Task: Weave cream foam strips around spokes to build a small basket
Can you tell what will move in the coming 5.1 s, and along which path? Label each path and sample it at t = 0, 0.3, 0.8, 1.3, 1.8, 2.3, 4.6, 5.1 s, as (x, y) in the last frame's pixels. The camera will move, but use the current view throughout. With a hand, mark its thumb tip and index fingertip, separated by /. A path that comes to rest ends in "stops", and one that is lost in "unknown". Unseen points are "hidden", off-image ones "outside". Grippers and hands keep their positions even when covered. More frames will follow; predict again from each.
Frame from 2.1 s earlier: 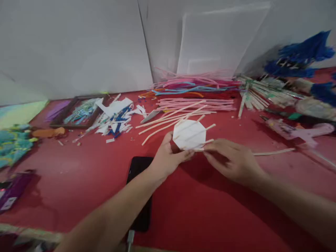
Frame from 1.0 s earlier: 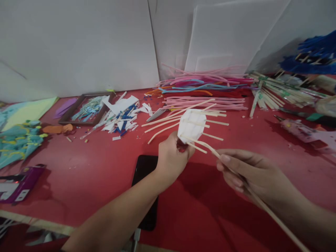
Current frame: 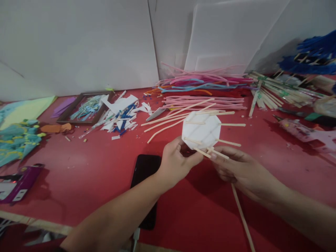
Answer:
long cream foam strip: (236, 196) (247, 196) (246, 199) (247, 198) (247, 196) (244, 193) (285, 186) (270, 177)
pink hot glue gun: (310, 134) (310, 134) (310, 134) (310, 134) (310, 134) (310, 134) (308, 125) (327, 93)
left hand: (207, 153)/(203, 146) (214, 151)/(204, 151) (214, 152)/(205, 149) (203, 154)/(202, 143) (207, 153)/(202, 145) (211, 149)/(201, 142) (209, 144)/(197, 143) (210, 145)/(195, 143)
right hand: (209, 152)/(208, 160) (209, 158)/(208, 163) (209, 155)/(214, 164) (209, 148)/(216, 159) (207, 152)/(212, 158) (208, 148)/(207, 149) (306, 122)/(306, 127) (283, 124)/(292, 121)

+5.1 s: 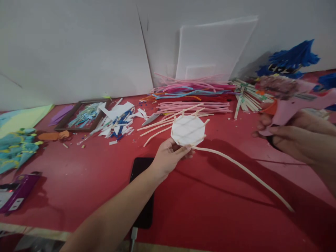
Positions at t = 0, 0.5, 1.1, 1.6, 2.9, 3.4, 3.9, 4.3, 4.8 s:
white octagonal basket base with spokes: (188, 130) (189, 129) (200, 136) (200, 137) (197, 136) (190, 132) (190, 131) (201, 138) (204, 143)
long cream foam strip: (248, 171) (245, 167) (251, 190) (256, 192) (257, 189) (261, 177) (250, 168) (258, 181) (259, 184)
pink hot glue gun: (291, 98) (266, 160) (262, 161) (260, 161) (265, 156) (267, 125) (252, 135) stops
left hand: (198, 145)/(187, 145) (200, 146)/(190, 141) (207, 155)/(200, 146) (205, 155)/(199, 146) (204, 153)/(197, 145) (197, 146)/(190, 144) (199, 146)/(192, 143) (206, 157)/(201, 147) (210, 162)/(202, 154)
right hand: (260, 125)/(267, 122) (244, 155)/(241, 153) (251, 161)/(247, 159) (252, 161)/(248, 162) (257, 155)/(258, 158) (260, 139)/(267, 141) (256, 142)/(267, 145) (223, 164)/(225, 166) (227, 159)/(226, 163)

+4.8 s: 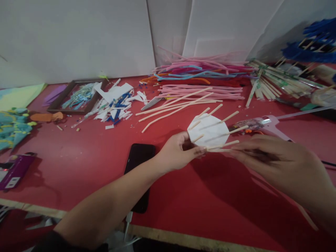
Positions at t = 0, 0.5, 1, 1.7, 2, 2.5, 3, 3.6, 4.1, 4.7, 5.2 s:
white octagonal basket base with spokes: (208, 131) (212, 133) (216, 133) (222, 125) (221, 126) (216, 126) (217, 128) (216, 127) (213, 130) (217, 129) (218, 129)
long cream foam strip: (268, 178) (274, 182) (257, 191) (249, 191) (248, 191) (249, 191) (245, 193) stops
left hand: (213, 151)/(204, 143) (219, 155)/(208, 145) (221, 153)/(210, 144) (222, 139)/(209, 139) (222, 140)/(208, 139) (220, 140)/(204, 140) (222, 143)/(206, 141) (224, 145)/(209, 140) (210, 142)/(206, 140) (224, 149)/(209, 141) (225, 149)/(210, 141)
right hand: (234, 149)/(231, 154) (229, 150)/(226, 151) (230, 150)/(234, 161) (225, 144)/(237, 157) (223, 146)/(232, 156) (218, 146)/(217, 151) (220, 144)/(226, 156) (213, 147)/(218, 147) (219, 144)/(223, 151) (213, 151)/(212, 144) (215, 152)/(217, 149)

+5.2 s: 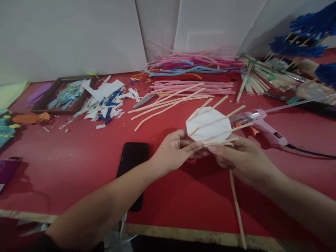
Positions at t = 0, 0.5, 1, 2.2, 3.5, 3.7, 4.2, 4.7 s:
white octagonal basket base with spokes: (209, 125) (209, 125) (205, 126) (198, 115) (207, 118) (209, 119) (201, 115) (204, 116)
long cream foam strip: (233, 186) (234, 187) (235, 184) (241, 181) (243, 192) (240, 190) (258, 196) (263, 197)
left hand: (215, 145)/(201, 137) (221, 156)/(205, 139) (215, 152)/(202, 139) (198, 141)/(195, 135) (203, 148)/(199, 140) (205, 150)/(203, 140) (199, 143)/(195, 137) (198, 145)/(194, 140)
right hand: (206, 148)/(208, 145) (208, 146)/(215, 148) (207, 146)/(204, 143) (214, 152)/(215, 155) (215, 143)/(219, 155) (215, 144)/(221, 155) (218, 150)/(220, 143) (242, 137)/(244, 138)

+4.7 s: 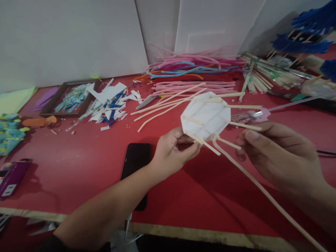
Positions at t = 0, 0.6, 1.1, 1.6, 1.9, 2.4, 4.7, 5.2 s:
white octagonal basket base with spokes: (206, 116) (203, 114) (217, 123) (222, 128) (213, 122) (208, 122) (198, 115) (195, 113)
long cream foam strip: (268, 195) (269, 189) (250, 194) (252, 200) (251, 195) (249, 177) (248, 180) (251, 172)
pink hot glue gun: (261, 118) (261, 118) (261, 118) (261, 118) (261, 118) (261, 118) (260, 119) (267, 130)
left hand: (201, 145)/(197, 139) (198, 144)/(196, 137) (207, 153)/(208, 146) (210, 157)/(207, 150) (208, 150)/(204, 144) (220, 149)/(203, 139) (205, 135)/(196, 133) (202, 132)/(193, 132)
right hand: (245, 136)/(246, 137) (232, 150)/(225, 140) (227, 151)/(222, 157) (219, 148)/(225, 159) (219, 149)/(226, 157) (226, 143)/(217, 142) (255, 133)/(262, 126) unknown

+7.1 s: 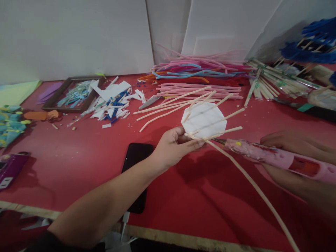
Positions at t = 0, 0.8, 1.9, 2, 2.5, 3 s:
white octagonal basket base with spokes: (204, 120) (202, 120) (198, 118) (200, 119) (205, 123) (212, 132)
long cream foam strip: (256, 187) (259, 188) (270, 188) (272, 190) (246, 182) (259, 167)
pink hot glue gun: (278, 159) (285, 153) (270, 131) stops
left hand: (214, 145)/(202, 135) (210, 142)/(198, 134) (203, 135)/(196, 132) (207, 138)/(198, 133) (212, 147)/(203, 138) (220, 156)/(209, 145)

